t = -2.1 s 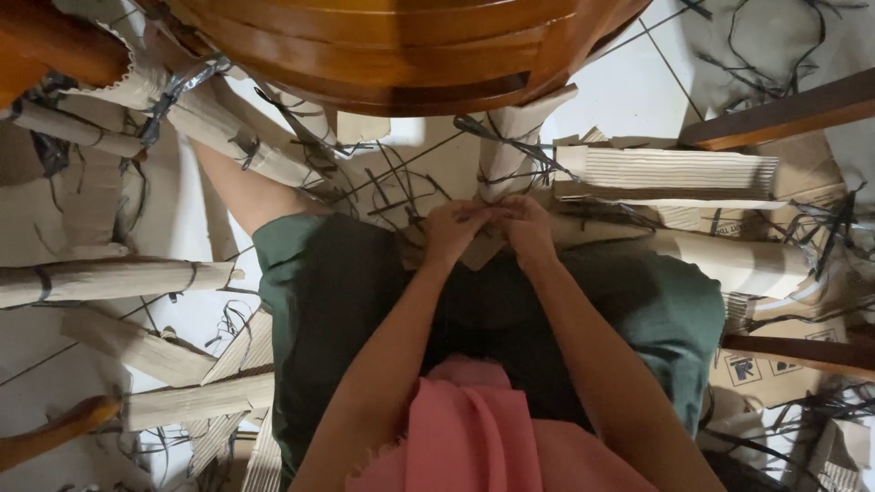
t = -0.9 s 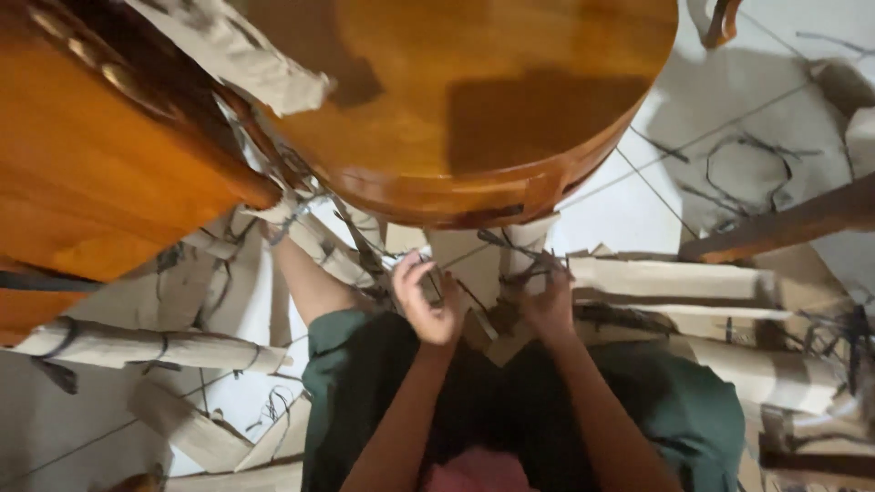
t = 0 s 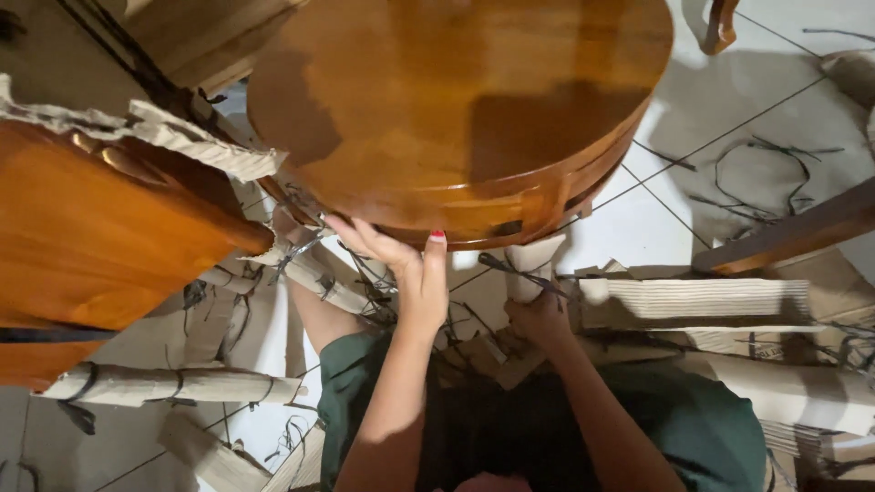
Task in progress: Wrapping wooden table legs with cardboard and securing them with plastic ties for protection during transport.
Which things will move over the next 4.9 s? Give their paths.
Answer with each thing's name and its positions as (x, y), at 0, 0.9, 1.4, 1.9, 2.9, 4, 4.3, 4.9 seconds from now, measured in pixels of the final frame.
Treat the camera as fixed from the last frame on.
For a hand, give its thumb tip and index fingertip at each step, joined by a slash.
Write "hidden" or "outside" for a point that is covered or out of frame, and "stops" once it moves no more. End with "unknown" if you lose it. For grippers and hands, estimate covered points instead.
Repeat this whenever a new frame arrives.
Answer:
round-seated wooden chair: (458, 89) (459, 123) (440, 113) (435, 112) (418, 127) (489, 123) (498, 124) (501, 172)
left hand: (441, 233)/(352, 210) (392, 284)/(316, 247) (370, 274)/(297, 234) (329, 244)/(285, 215) (451, 328)/(459, 301) (429, 305)/(402, 289) (417, 295)/(395, 268) (420, 276)/(384, 254)
right hand: (515, 298)/(526, 298) (489, 327)/(525, 280) (468, 344)/(487, 350) (457, 325)/(469, 287) (566, 205)/(568, 191) (585, 276)/(606, 251) (580, 292)/(608, 259) (571, 290)/(595, 262)

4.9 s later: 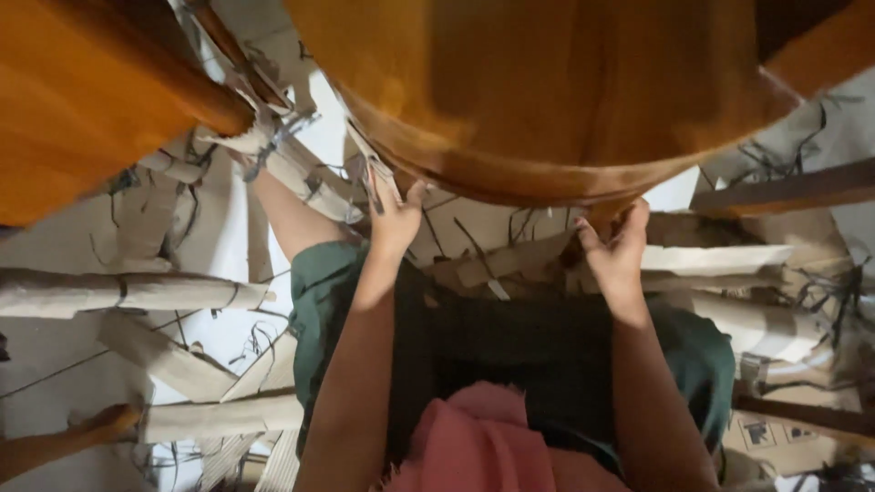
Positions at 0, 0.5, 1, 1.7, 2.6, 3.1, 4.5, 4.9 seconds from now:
round-seated wooden chair: (547, 68) (537, 93) (520, 98) (506, 82) (473, 40) stops
corrugated cardboard sheet: (704, 232) (704, 232) (704, 232) (704, 232) (704, 232) (704, 232) (680, 260) (668, 262)
black plastic tie: hidden hidden hidden (491, 239) (543, 300) (557, 270) (666, 310) (745, 233)
left hand: (417, 188)/(376, 157) (477, 278)/(478, 255) (451, 276)/(452, 287) (493, 232)/(498, 237) (535, 307)/(538, 297) (534, 288)/(538, 291) (656, 301)/(691, 287) (617, 263)/(631, 243)
right hand: (583, 221)/(619, 194) (572, 236)/(591, 220) (550, 235)/(576, 220) (557, 238)/(582, 220) (552, 318)/(533, 303) (589, 265)/(588, 264) (620, 322)/(623, 298) (657, 263)/(667, 256)

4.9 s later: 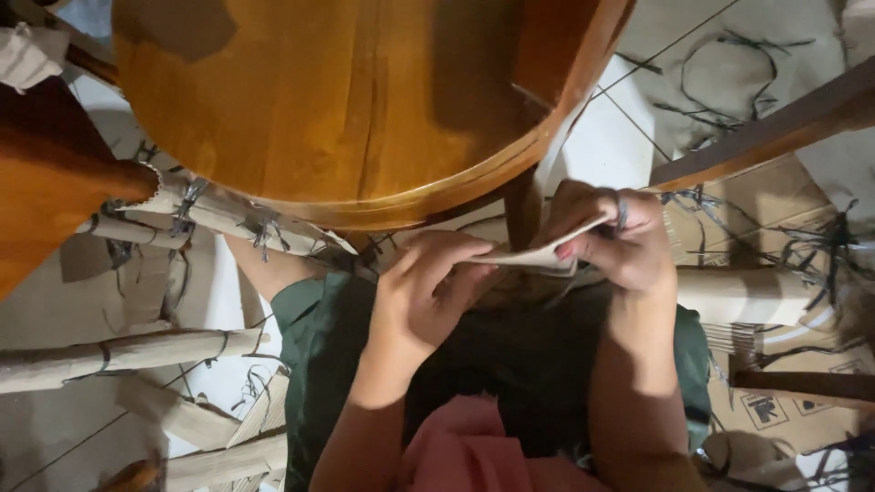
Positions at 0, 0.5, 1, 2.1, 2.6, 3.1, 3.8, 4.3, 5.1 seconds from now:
corrugated cardboard sheet: (540, 254) (531, 211) (530, 212) (538, 213) (540, 218) (527, 222) stops
black plastic tie: (619, 212) (626, 170) (586, 188) (624, 174) (622, 161) (623, 168) (576, 204) (571, 219) (580, 193)
left hand: (491, 264)/(495, 243) (484, 220)/(484, 226) (488, 210)/(478, 207) (536, 228)/(497, 221) (526, 232)/(500, 229) (451, 256)/(452, 264) (440, 246)/(433, 236) (473, 237)/(477, 239) (456, 233)/(483, 224)
right hand: (546, 255)/(556, 247) (560, 183)/(581, 160) (511, 211)/(566, 175) (656, 170)/(661, 158) (638, 174)/(643, 163) (643, 175)/(646, 172) (572, 184)/(577, 190) (552, 200)/(555, 200) (567, 197)/(580, 175)

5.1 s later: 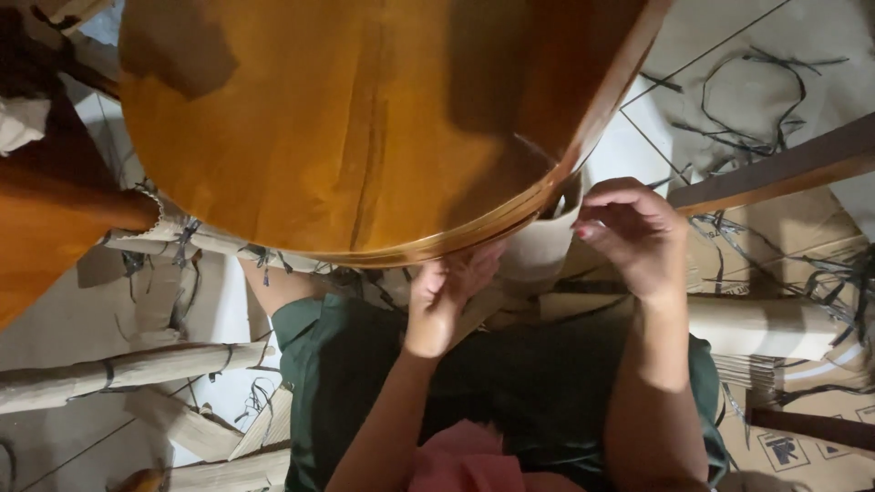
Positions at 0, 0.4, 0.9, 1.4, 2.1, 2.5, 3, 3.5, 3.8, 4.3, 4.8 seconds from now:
corrugated cardboard sheet: (540, 246) (541, 248) (539, 230) (533, 229) (555, 229) (556, 226) (556, 224) (551, 231) (551, 239) (554, 229) (566, 235)
black plastic tie: (591, 225) (514, 258) (547, 246) (522, 242) (585, 231) (590, 231) (590, 236) (573, 252) (557, 251) (544, 246) (545, 259)
left hand: (460, 263)/(489, 252) (521, 285)/(526, 301) (469, 277)/(469, 279) (461, 295)/(471, 299) (552, 260)/(590, 246) (570, 244)/(588, 229) (570, 261)/(584, 249) (542, 262)/(575, 265) (532, 249)/(553, 240) (536, 238)/(551, 229) (529, 248)/(547, 230)
right hand: (577, 227)/(591, 205) (542, 235)/(571, 228) (518, 228)/(557, 246) (516, 224)/(551, 244) (610, 245)/(583, 243) (580, 267)/(556, 264) (573, 277)/(547, 277) (583, 251)/(567, 246) (575, 245)/(556, 250) (570, 235)/(542, 238) (566, 268)/(548, 256)

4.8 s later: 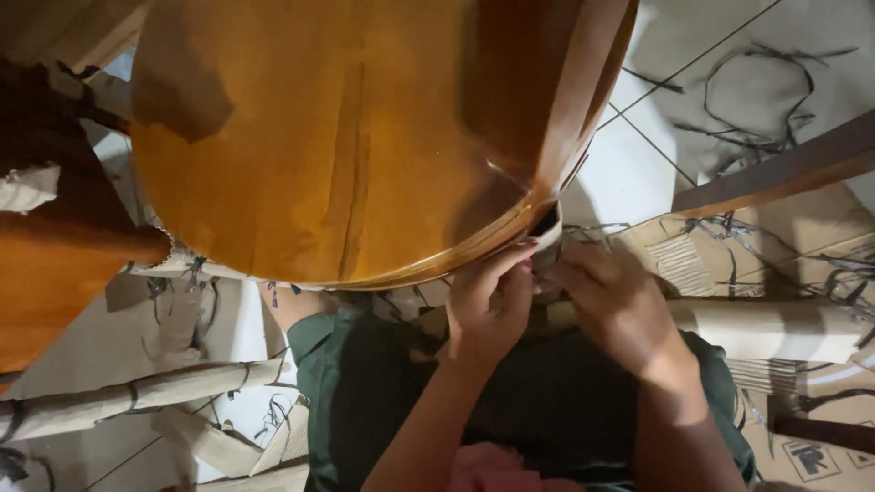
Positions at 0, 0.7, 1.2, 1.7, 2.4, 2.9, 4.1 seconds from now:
black plastic tie: (540, 271) (531, 261) (540, 249) (554, 243) (545, 251) (541, 253) (533, 245)
left hand: (523, 261)/(537, 244) (500, 267)/(514, 268) (492, 268)/(505, 277) (524, 268)/(545, 278) (535, 260)/(547, 252) (542, 261)/(522, 260) (527, 250)/(497, 253)
right hand: (564, 279)/(545, 268) (559, 270)/(543, 266) (575, 219)/(571, 232) (571, 232)/(579, 240) (549, 268)/(541, 271) (568, 262)/(541, 266) (548, 251)/(542, 253)

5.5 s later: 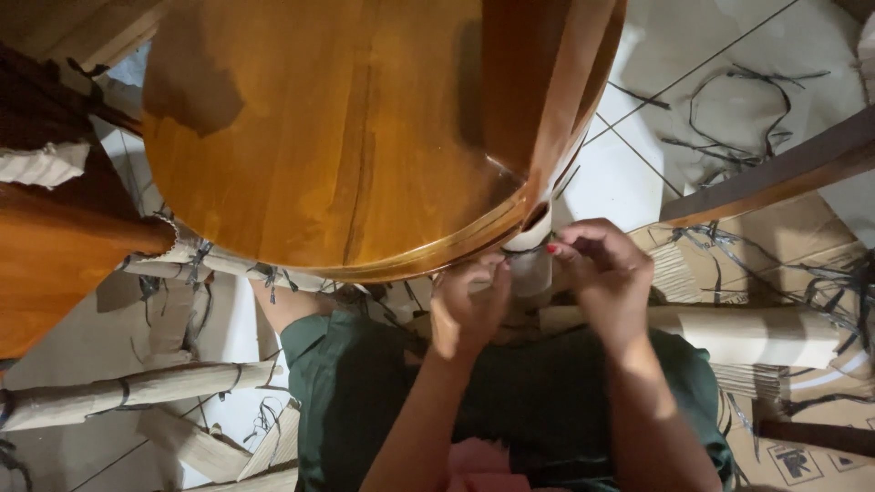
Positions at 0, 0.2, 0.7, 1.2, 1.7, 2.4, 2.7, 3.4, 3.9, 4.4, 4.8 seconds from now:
black plastic tie: hidden hidden hidden (455, 299) (436, 307) (553, 281) (623, 242) (609, 244) (588, 262) (549, 284) (555, 280)
left hand: (508, 268)/(495, 281) (493, 278)/(485, 273) (469, 336)/(466, 336) (463, 299)/(461, 290) (438, 315)/(441, 307) (467, 304)/(481, 310) (462, 308)/(465, 316) (491, 262)/(494, 246) (480, 316)/(481, 311) (528, 319)/(547, 289) (536, 293)/(552, 292)
right hand: (550, 245)/(557, 234) (578, 260)/(576, 244) (561, 293)/(581, 289) (496, 340)/(514, 349) (458, 298)/(458, 295) (573, 276)/(564, 273) (669, 257)/(648, 234) (571, 230)/(557, 224) (559, 271)/(553, 272) (555, 309)/(561, 308) (554, 296)/(539, 296)

